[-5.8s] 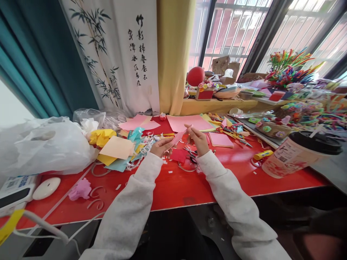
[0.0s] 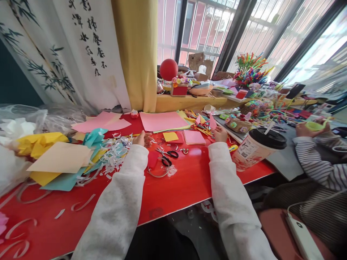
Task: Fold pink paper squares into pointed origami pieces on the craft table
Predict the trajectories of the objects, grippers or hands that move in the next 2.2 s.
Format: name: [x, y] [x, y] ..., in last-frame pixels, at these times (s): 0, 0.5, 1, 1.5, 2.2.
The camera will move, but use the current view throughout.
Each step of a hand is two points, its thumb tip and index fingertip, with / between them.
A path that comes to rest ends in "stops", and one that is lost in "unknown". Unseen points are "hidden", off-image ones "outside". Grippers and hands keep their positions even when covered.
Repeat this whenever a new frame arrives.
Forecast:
yellow pointed origami piece: hidden hidden hidden [197, 110] [160, 139]
left hand: [144, 130]/[151, 134] [147, 129]/[152, 135] [151, 131]/[156, 138] [167, 137]/[164, 137] [165, 134]/[163, 140]

